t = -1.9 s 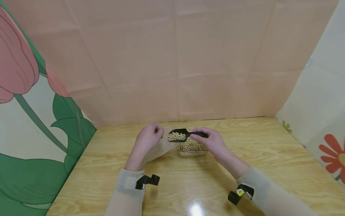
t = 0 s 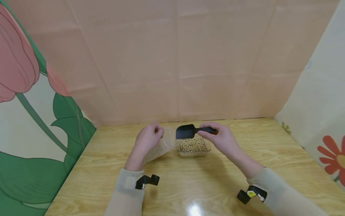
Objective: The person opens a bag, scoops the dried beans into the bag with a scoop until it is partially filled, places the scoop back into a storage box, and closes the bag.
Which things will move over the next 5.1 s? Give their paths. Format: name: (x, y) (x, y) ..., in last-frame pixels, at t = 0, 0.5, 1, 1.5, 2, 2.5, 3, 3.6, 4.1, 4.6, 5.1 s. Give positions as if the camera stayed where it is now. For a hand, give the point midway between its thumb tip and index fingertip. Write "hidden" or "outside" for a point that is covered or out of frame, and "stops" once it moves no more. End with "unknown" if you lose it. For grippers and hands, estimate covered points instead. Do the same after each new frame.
black plastic scoop: (192, 131) (202, 133) (209, 135) (210, 136) (209, 136) (207, 137) (204, 138) (201, 140) (199, 141) stops
right hand: (205, 131) (215, 133) (221, 134) (221, 135) (219, 135) (217, 136) (214, 136) (211, 138) stops

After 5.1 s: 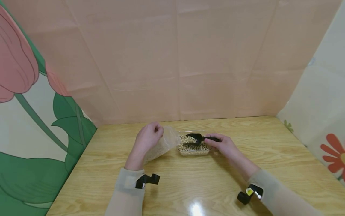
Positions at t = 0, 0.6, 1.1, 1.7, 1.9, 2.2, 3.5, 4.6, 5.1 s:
black plastic scoop: (199, 139) (201, 137) (201, 134) (194, 133) (191, 133) (188, 134) (184, 132) (195, 129) (205, 132)
right hand: (211, 138) (214, 137) (215, 135) (209, 133) (206, 133) (203, 133) (195, 132) (208, 129) (217, 132)

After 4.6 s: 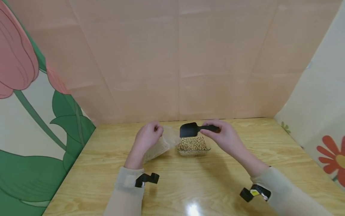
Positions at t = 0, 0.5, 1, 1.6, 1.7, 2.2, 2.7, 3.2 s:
black plastic scoop: (195, 129) (204, 132) (207, 137) (205, 140) (205, 140) (202, 142) (199, 143) hidden
right hand: (208, 129) (217, 132) (219, 135) (215, 138) (215, 138) (212, 140) (208, 143) unknown

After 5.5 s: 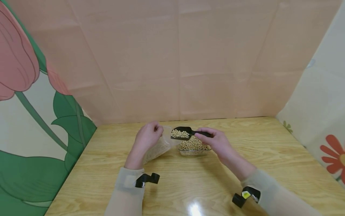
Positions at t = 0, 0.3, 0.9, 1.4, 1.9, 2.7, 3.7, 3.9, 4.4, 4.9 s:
black plastic scoop: hidden (186, 134) (184, 132) (183, 132) (185, 130) (203, 129) (209, 135) (208, 135) (206, 136) (204, 137)

